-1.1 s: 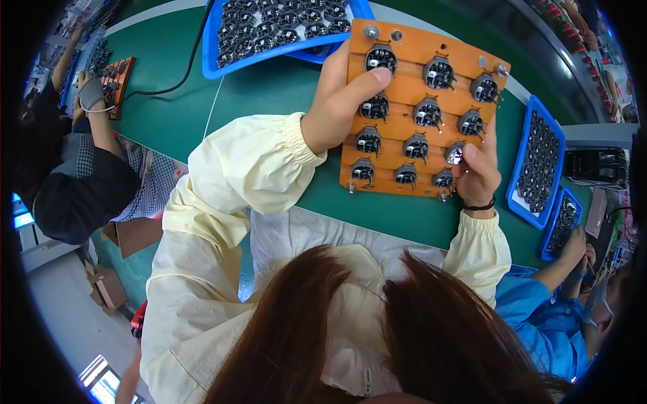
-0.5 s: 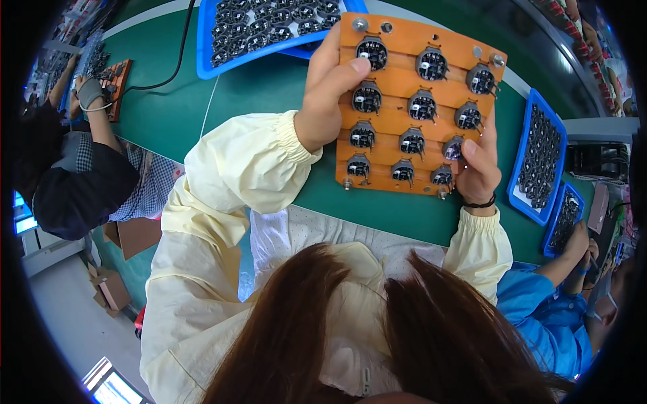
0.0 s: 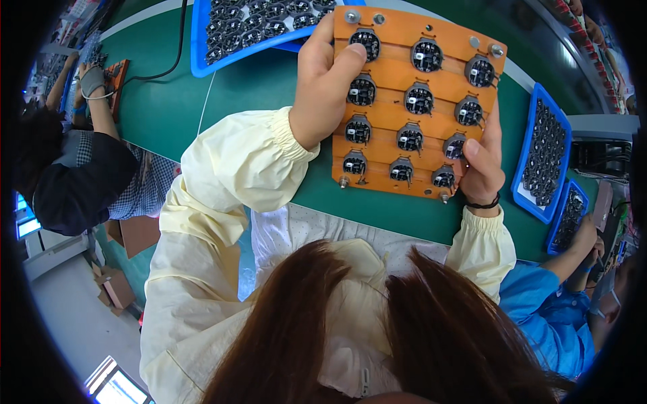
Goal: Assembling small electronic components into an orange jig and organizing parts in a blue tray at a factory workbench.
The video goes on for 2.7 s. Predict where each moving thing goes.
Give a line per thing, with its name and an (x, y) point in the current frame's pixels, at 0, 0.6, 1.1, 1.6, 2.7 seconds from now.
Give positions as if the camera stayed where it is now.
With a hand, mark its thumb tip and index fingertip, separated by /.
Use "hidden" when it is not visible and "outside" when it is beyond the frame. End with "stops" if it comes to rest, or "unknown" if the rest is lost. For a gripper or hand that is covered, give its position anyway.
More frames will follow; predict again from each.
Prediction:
left hand: (358, 50)/(372, 28) (368, 55)/(374, 24) (357, 68)/(373, 19) (362, 75)/(373, 18) (358, 67)/(376, 20)
right hand: (476, 140)/(468, 76) (474, 131)/(463, 73) (475, 133)/(465, 73) (477, 135)/(469, 74) (499, 135)/(467, 72)

